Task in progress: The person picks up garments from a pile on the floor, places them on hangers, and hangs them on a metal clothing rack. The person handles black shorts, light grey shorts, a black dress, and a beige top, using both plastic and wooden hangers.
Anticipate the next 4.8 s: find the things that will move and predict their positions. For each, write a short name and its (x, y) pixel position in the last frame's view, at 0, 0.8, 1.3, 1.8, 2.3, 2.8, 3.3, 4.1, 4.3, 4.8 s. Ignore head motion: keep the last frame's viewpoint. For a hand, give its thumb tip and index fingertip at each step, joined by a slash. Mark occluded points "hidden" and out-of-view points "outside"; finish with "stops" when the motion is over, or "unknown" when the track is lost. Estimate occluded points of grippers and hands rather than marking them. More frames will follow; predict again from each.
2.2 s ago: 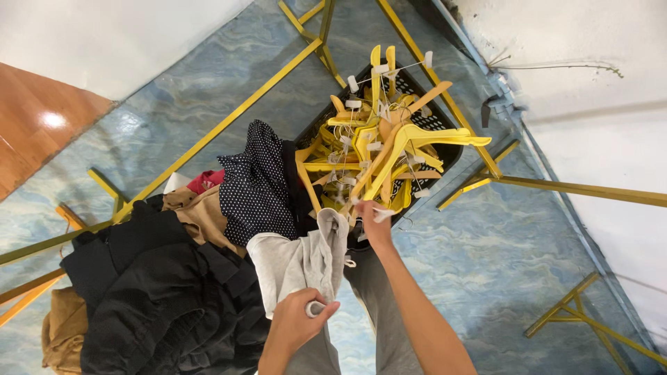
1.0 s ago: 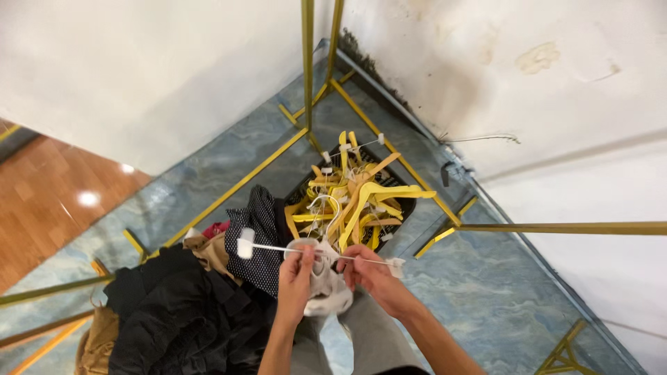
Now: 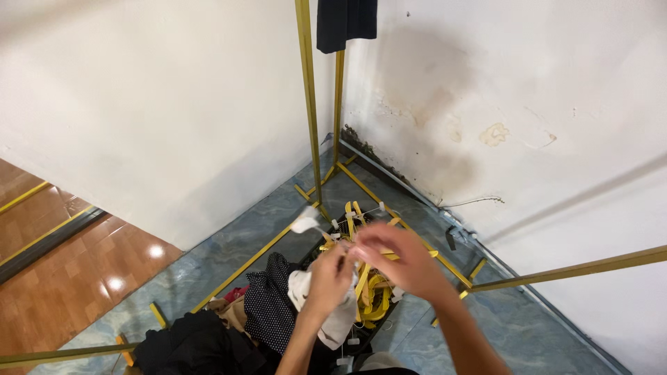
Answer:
light grey shorts: (325, 307) (350, 282) (368, 267) (385, 273) (372, 261) (341, 268) (289, 269) outside (282, 357) (301, 308)
white clip hanger: (328, 237) (374, 243) (383, 227) (389, 220) (392, 224) (402, 243) (307, 232) (236, 354) (229, 344) (231, 326)
left hand: (355, 254)/(358, 255) (369, 256)/(369, 240) (369, 238)/(376, 225) (384, 229)/(391, 217) (374, 223)/(368, 205) (343, 236)/(339, 217) (224, 249)/(218, 234) (285, 313)/(294, 297) (282, 313)/(288, 295) (300, 285)/(299, 265)
right hand: (364, 252)/(360, 241) (402, 223)/(383, 220) (403, 230)/(395, 217) (403, 224)/(395, 216) (401, 229)/(412, 223) (351, 270)/(346, 242) (378, 235)/(375, 226) (283, 339)/(288, 317) (299, 339)/(297, 316) (328, 288)/(324, 266)

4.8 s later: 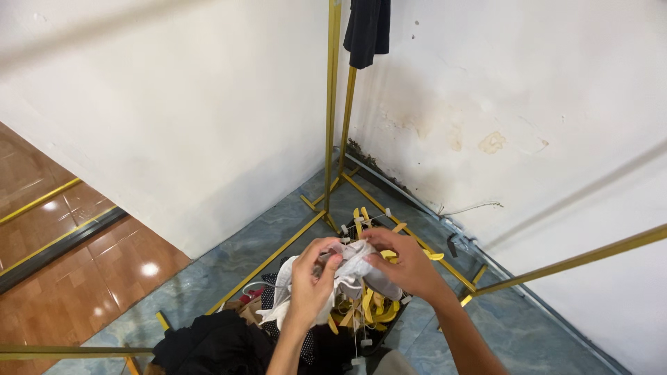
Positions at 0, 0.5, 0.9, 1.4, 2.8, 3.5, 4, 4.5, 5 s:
light grey shorts: (344, 276) (395, 254) (402, 245) (405, 261) (419, 255) (429, 188) (419, 242) (414, 192) (412, 98)
white clip hanger: (281, 292) (344, 244) (357, 244) (346, 255) (366, 237) (414, 163) (414, 184) (424, 136) (448, 18)
left hand: (342, 256)/(341, 238) (372, 220)/(372, 211) (386, 213)/(386, 206) (387, 222)/(385, 215) (395, 207)/(399, 200) (403, 196)/(390, 188) (409, 216)/(404, 217) (375, 172)/(378, 177) (375, 73)/(373, 77)
right hand: (368, 257)/(364, 238) (405, 223)/(398, 218) (416, 214)/(418, 207) (412, 224)/(407, 216) (418, 209)/(415, 204) (476, 181)/(473, 177) (406, 241)/(406, 218) (429, 235)/(425, 224) (453, 79)/(453, 70)

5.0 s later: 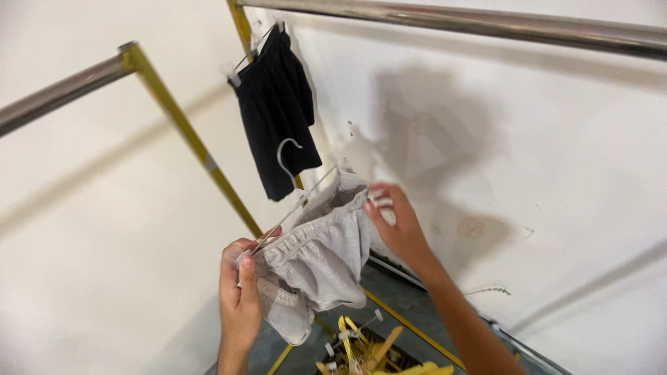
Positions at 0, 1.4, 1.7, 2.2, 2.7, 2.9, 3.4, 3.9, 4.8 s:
light grey shorts: (313, 255) (270, 123) (268, 122) (272, 130) (274, 96) (268, 99) (264, 121) (272, 125) (272, 125)
white clip hanger: (298, 201) (248, 36) (250, 42) (253, 37) (253, 37) (253, 37) (253, 37) (253, 37) hidden
left hand: (247, 256)/(256, 247) (215, 67)/(219, 72) (207, 78)/(213, 89) (263, 173)/(257, 173) (295, 154)/(265, 139) (277, 132)/(266, 105) (315, 235)/(316, 228) (298, 181)/(295, 173) (331, 352)/(332, 327)
right hand: (366, 208)/(368, 192) (340, 206)/(337, 219) (344, 227)/(343, 242) (318, 217)/(320, 217) (292, 227)/(288, 216) (304, 246)/(307, 243) (297, 170)/(303, 144) (304, 168)/(303, 160) (350, 342)/(345, 315)

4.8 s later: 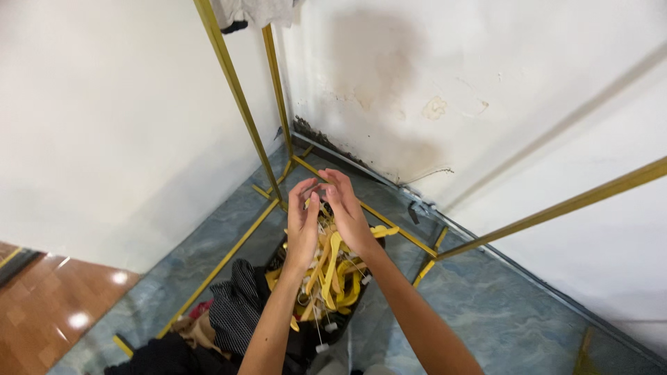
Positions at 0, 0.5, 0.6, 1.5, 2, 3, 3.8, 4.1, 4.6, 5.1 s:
black dress: (182, 363) (182, 363) (182, 363) outside outside outside outside outside (337, 349) (351, 292)
left hand: (314, 195)/(314, 179) (276, 310)/(275, 292) (254, 338)/(253, 319) outside outside outside outside outside outside (313, 299)/(311, 286)
right hand: (332, 187)/(326, 170) (304, 288)/(301, 265) (279, 318)/(278, 294) outside outside outside outside outside (391, 352)/(383, 338) (396, 298)/(384, 289)

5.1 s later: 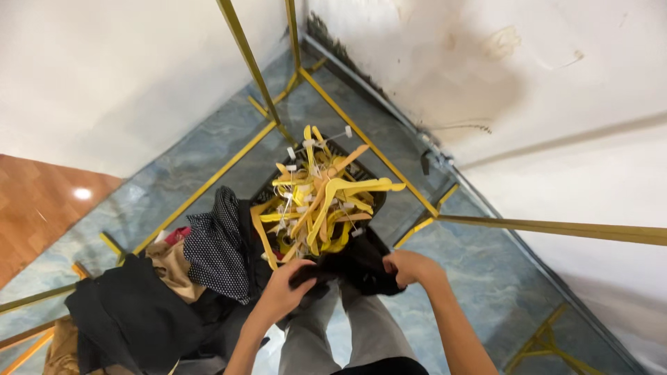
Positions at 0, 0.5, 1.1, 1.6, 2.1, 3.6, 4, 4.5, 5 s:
black dress: (352, 266) (342, 232) (332, 243) (332, 242) (352, 283) (381, 272) (379, 260) (337, 277) (313, 302)
yellow hanger with metal hook: (335, 185) (335, 185) (326, 187) (315, 186) (427, 235) (439, 173) (420, 139) (375, 187) (301, 217)
left hand: (314, 282)/(313, 266) (346, 270)/(349, 257) (348, 282)/(352, 268) (332, 281)/(335, 267) (347, 295)/(333, 276) (380, 219)/(353, 198) (361, 200)/(332, 193) (306, 251)/(276, 241) (242, 284)/(223, 272)
right hand: (404, 285)/(392, 272) (348, 199)/(349, 198) (321, 200)/(322, 190) (340, 191)/(339, 183) (490, 225)/(490, 213) (443, 162)/(442, 152) (407, 178)/(426, 153) (392, 202)/(399, 190) (410, 207)/(412, 195)

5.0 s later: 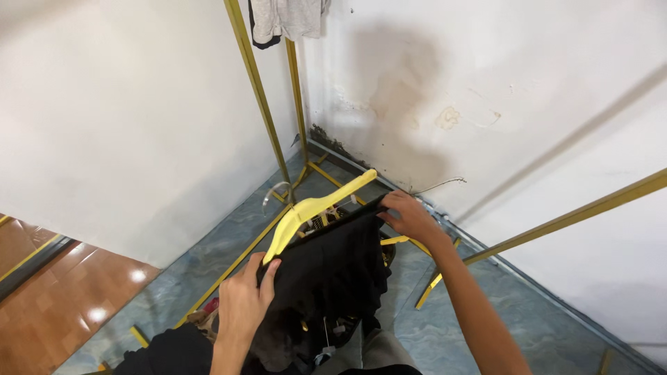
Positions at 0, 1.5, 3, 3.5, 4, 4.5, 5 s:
black dress: (323, 281) (372, 221) (329, 175) (343, 122) (317, 51) (306, 35) (285, 45)
yellow hanger with metal hook: (307, 209) (371, 182) (359, 45) (333, 30) outside outside outside
left hand: (277, 261)/(265, 258) (338, 216)/(325, 211) (322, 150)/(323, 143) (283, 121)/(270, 91) (244, 12)/(221, 8) outside outside
right hand: (382, 216)/(382, 207) (414, 180)/(414, 162) (390, 110)/(414, 68) (365, 52)/(376, 38) outside (343, 69)/(344, 71) (338, 86)/(338, 90)

